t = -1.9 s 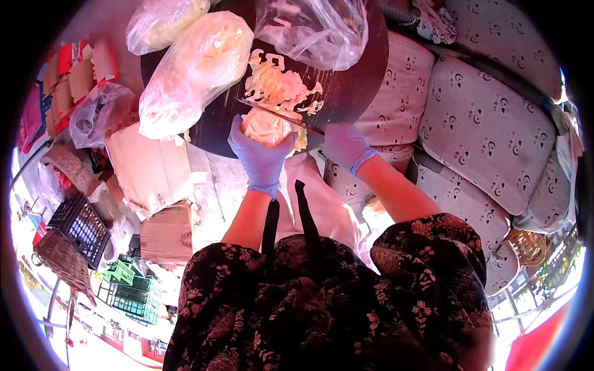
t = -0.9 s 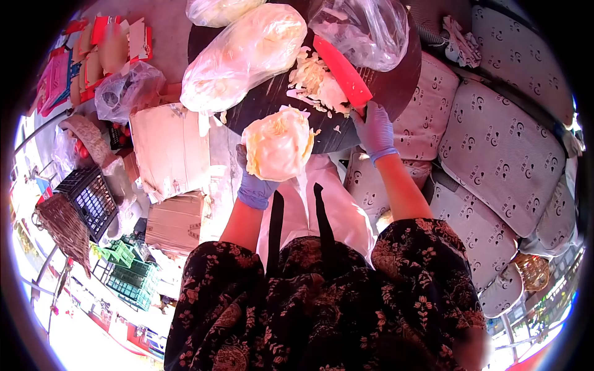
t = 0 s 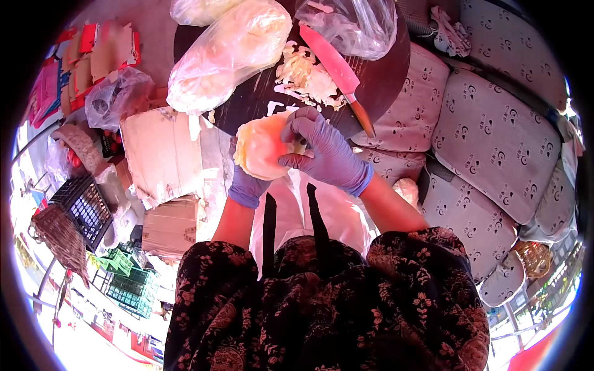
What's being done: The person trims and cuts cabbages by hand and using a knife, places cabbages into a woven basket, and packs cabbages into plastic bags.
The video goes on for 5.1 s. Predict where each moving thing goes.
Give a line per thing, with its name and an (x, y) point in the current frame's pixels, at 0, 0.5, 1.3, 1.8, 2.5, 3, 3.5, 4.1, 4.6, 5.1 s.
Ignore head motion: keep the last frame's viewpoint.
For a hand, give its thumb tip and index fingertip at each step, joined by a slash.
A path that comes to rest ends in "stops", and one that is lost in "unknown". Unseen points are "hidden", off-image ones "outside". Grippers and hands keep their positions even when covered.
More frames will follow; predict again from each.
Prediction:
trimmed pale cabbage: (265, 147) (262, 181) (150, 222) (124, 318) (121, 299) (131, 307) (91, 301) (62, 255) (68, 248) (64, 276)
left hand: (301, 152)/(295, 135) (308, 190)/(297, 171) (206, 301)/(203, 217) outside/(84, 338) (137, 358)/(118, 335) (148, 345)/(137, 331) (110, 337)/(99, 321) (79, 296)/(75, 277) (72, 281)/(70, 270) (94, 291)/(92, 282)
right hand: (285, 165)/(285, 135) (290, 209)/(291, 179) (364, 73)/(381, 48) outside/(126, 335) (127, 335)/(111, 300) (132, 325)/(120, 303) (93, 316)/(82, 297) (66, 267)/(54, 262) (62, 259)/(57, 253) (99, 289)/(101, 285)

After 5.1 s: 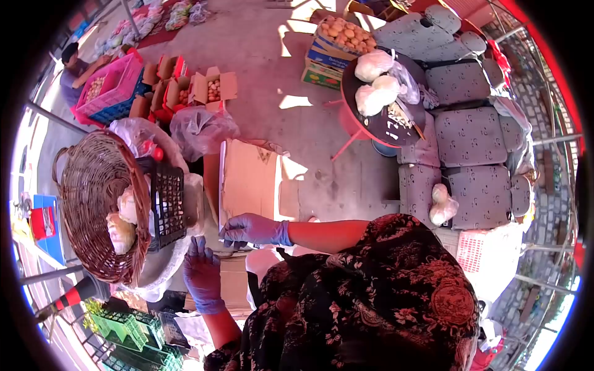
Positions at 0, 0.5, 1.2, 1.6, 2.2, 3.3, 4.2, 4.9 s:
large clear plastic bag of cabbages: (377, 96) (377, 96) (377, 96) (376, 96) (377, 111) (378, 104) stops
pale cabbage with loose leaves: (369, 102) (369, 102) (369, 102) (375, 98) (372, 109) (379, 101) (395, 118) (400, 118)
left hand: (186, 258)/(193, 239) (356, 167)/(364, 165) (372, 88)/(372, 90) (393, 96)/(389, 79) (399, 107)/(398, 104) (400, 97)/(394, 85) (409, 130)/(413, 124) (413, 127)/(414, 123)
right hand: (225, 235)/(223, 238) (392, 163)/(385, 166) (394, 94)/(411, 89) (401, 88)/(402, 88) (405, 100)/(405, 104) (410, 93)/(410, 91) (412, 93)/(412, 98) (404, 99)/(399, 85)

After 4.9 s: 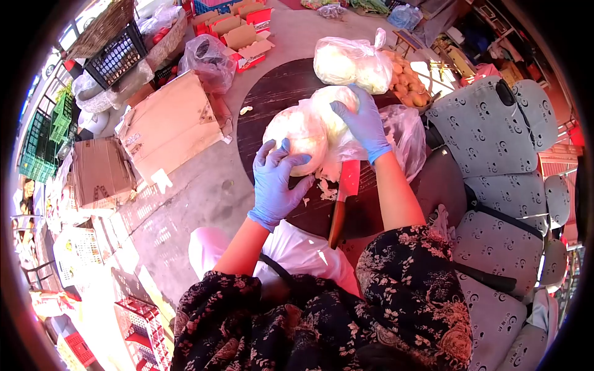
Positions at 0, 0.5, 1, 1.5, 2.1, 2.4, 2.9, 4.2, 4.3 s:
large clear plastic bag of cabbages: (314, 130) (335, 138) (305, 121) (320, 144) (342, 150) (332, 146) (336, 145) stops
pale cabbage with loose leaves: (295, 139) (309, 143) (276, 131) (291, 147) (276, 142) stops
left hand: (305, 177)/(301, 155) (320, 176)/(282, 129) (292, 160)/(263, 137) (292, 182)/(281, 164) (341, 137)/(346, 113) (334, 131)/(336, 124) stops
right hand: (332, 105)/(352, 85) (364, 129)/(373, 109) (337, 136)/(356, 107) (342, 111)/(344, 98) (364, 135)/(368, 133) (366, 127)/(367, 124) (360, 126)/(360, 115) (361, 120)/(357, 119) (367, 116)/(366, 112)

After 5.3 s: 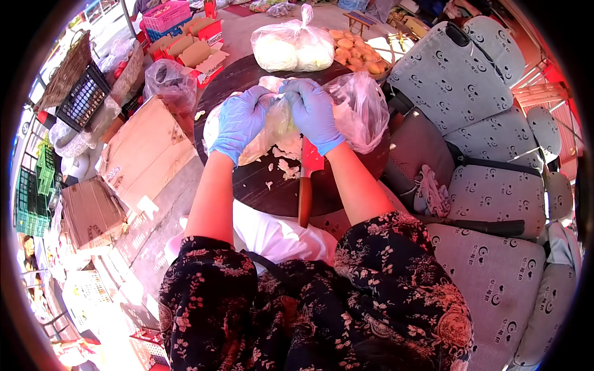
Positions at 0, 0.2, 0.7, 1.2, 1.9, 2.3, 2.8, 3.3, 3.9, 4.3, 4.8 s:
clear plastic bag with leaf scraps: (358, 110) (358, 110) (358, 110) (356, 105) (352, 99) (357, 101) stops
right hand: (288, 94)/(286, 90) (290, 93)/(287, 87) (315, 96)/(315, 90) (347, 128)/(361, 116) (359, 116)/(367, 107) (290, 95)/(285, 80) (288, 94)/(290, 90) (279, 104)/(282, 100) (280, 101)/(283, 94) (280, 101)/(285, 96) (304, 79)/(303, 76)

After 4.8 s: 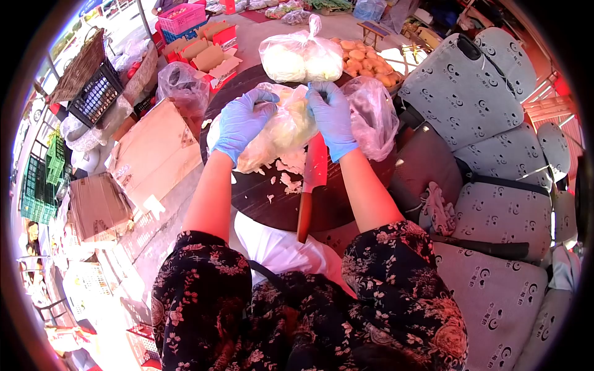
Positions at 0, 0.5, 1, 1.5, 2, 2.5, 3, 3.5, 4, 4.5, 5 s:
large clear plastic bag of cabbages: (278, 127) (259, 118) (261, 122) (252, 126) (250, 123) (251, 123) (250, 118) (246, 123) (263, 126) (264, 123) (252, 127)
pale cabbage with loose leaves: (237, 144) (223, 138) (223, 138) (223, 136) (223, 136) (223, 136) (223, 136) (223, 136) (227, 134) (230, 131) (230, 129)
left hand: (270, 105)/(270, 96) (263, 161)/(266, 130) (267, 160)/(270, 142) (285, 172)/(284, 133) (265, 150)/(274, 128) (275, 144)/(271, 138) (264, 135)/(268, 133) (265, 148)/(265, 146) (253, 127)/(247, 120) (204, 128)/(210, 117) (234, 129)/(202, 115)
right hand: (308, 93)/(307, 90) (274, 148)/(273, 137) (290, 149)/(297, 144) (286, 160)/(286, 150) (281, 143)/(280, 134) (283, 144)/(281, 134) (276, 130)/(274, 123) (281, 114)/(278, 112) (286, 135)/(281, 137) (314, 81)/(315, 91) (272, 143)/(268, 127)

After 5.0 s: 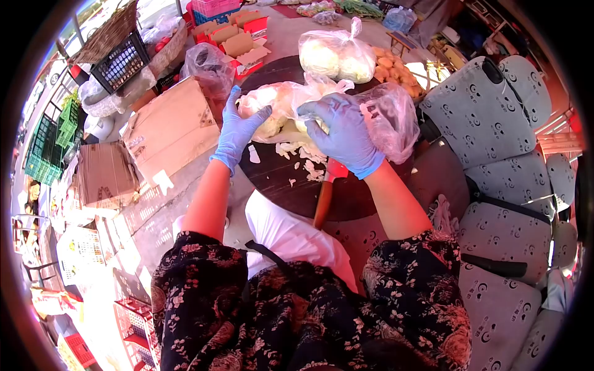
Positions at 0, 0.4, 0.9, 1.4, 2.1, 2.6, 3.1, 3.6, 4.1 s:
large clear plastic bag of cabbages: (289, 109) (294, 101) (292, 96) (307, 106) (290, 108) (284, 109) (307, 108) (321, 86) (308, 97)
pale cabbage with loose leaves: (263, 109) (268, 101) (267, 97) (282, 98) (262, 98) (255, 101) (274, 92) (282, 96) (230, 124)
left hand: (269, 110)/(237, 92) (270, 98)/(251, 88) (250, 98)/(258, 88) (303, 91)/(285, 62) (264, 104)/(248, 65) (259, 105)/(215, 82) (237, 95)/(267, 85) (253, 98)/(262, 94) (208, 129)/(225, 109)
right hand: (309, 125)/(308, 110) (306, 80)/(304, 74) (304, 83)/(295, 69) (308, 84)/(306, 66) (290, 103)/(279, 64) (286, 102)/(265, 70) (291, 84)/(295, 51) (290, 123)/(304, 63) (316, 124)/(329, 79)

